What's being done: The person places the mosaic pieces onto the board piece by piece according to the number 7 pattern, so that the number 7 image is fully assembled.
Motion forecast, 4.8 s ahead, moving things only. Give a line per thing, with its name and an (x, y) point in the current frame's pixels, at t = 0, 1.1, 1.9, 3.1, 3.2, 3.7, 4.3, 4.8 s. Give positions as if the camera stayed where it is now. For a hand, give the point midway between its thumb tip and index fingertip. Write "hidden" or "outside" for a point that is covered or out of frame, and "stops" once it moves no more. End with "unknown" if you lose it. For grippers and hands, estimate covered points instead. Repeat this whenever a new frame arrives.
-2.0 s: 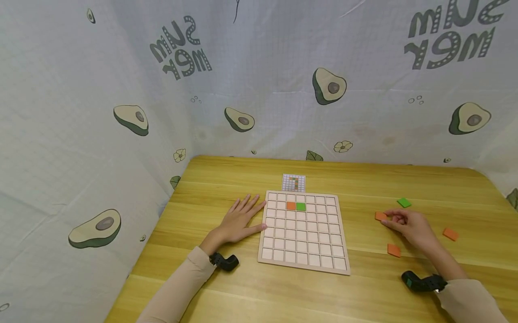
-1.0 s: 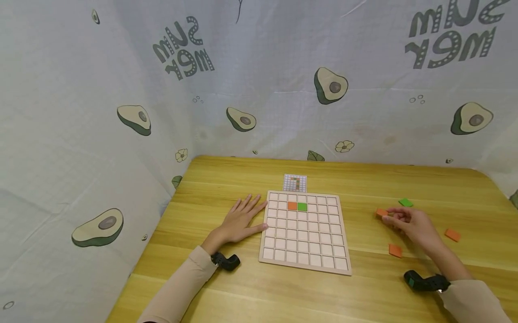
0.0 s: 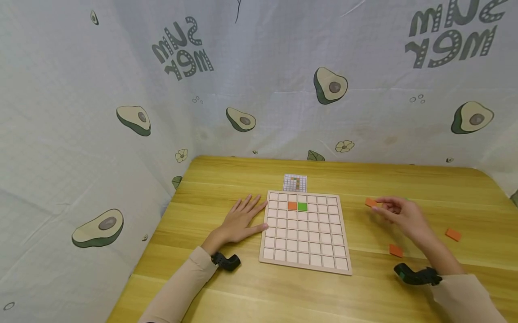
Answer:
orange square mosaic tile: (372, 203) (348, 199) (334, 199) (316, 201) (316, 201) (314, 204) stops
right hand: (386, 205) (362, 201) (347, 202) (328, 204) (328, 204) stops

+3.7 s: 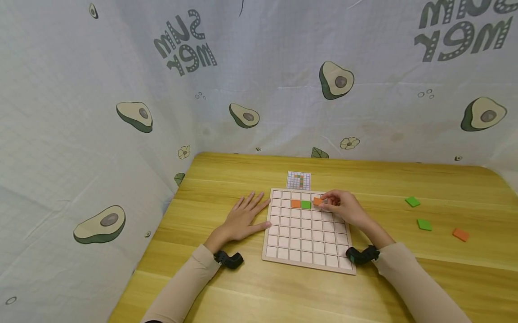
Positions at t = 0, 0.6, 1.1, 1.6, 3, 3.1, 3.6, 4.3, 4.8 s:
right hand: (331, 204) (330, 205) (330, 206) (329, 206) (336, 200) (339, 199) (362, 195) (402, 202) (421, 210)

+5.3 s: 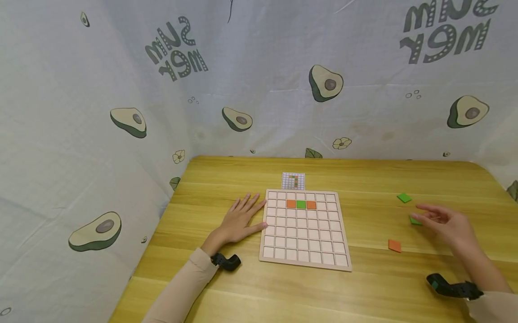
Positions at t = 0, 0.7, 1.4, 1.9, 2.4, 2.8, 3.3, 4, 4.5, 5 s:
green square mosaic tile: (415, 220) (415, 220) (416, 219) (413, 219) (411, 219) (409, 219) (411, 218) (401, 211) (391, 207) (376, 207)
right hand: (423, 214) (427, 220) (430, 221) (430, 221) (428, 222) (427, 222) (428, 220) (418, 215) (405, 211) (391, 210)

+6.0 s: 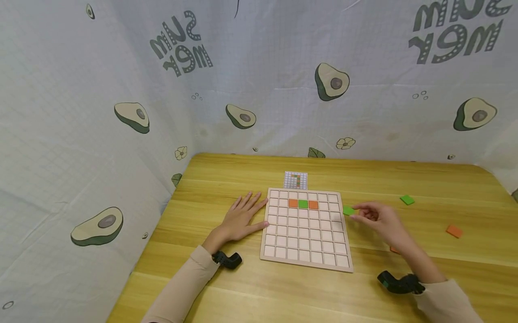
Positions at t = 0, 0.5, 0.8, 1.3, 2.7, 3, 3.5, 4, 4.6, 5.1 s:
green square mosaic tile: (349, 211) (338, 213) (330, 213) (324, 213) (315, 211) stops
right hand: (364, 214) (352, 216) (344, 217) (336, 215) (328, 213) stops

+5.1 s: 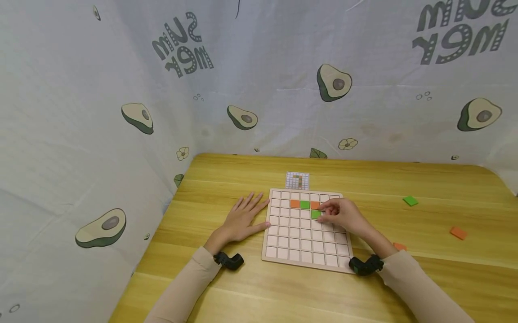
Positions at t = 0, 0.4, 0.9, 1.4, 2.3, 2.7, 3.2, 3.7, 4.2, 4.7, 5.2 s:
orange square mosaic tile: (400, 247) (400, 247) (400, 247) (400, 247) (400, 247) (400, 247) (400, 247) (400, 249) (399, 250) (399, 245) (393, 238)
right hand: (329, 216) (339, 210) (376, 216) (409, 235) (421, 253) (421, 255) (417, 254) (416, 255) (415, 254) (415, 248) (408, 239)

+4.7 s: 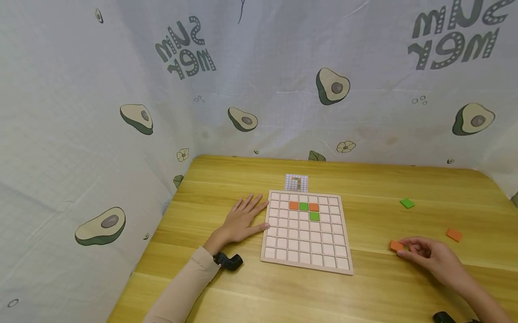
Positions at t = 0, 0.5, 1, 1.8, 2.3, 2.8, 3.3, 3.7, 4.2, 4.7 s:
orange square mosaic tile: (397, 246) (391, 238) (376, 230) (354, 225) (342, 222) (329, 221) (321, 223) (317, 224) stops
right hand: (412, 249) (405, 240) (390, 232) (367, 228) (356, 225) (342, 225) (332, 225) (329, 226) stops

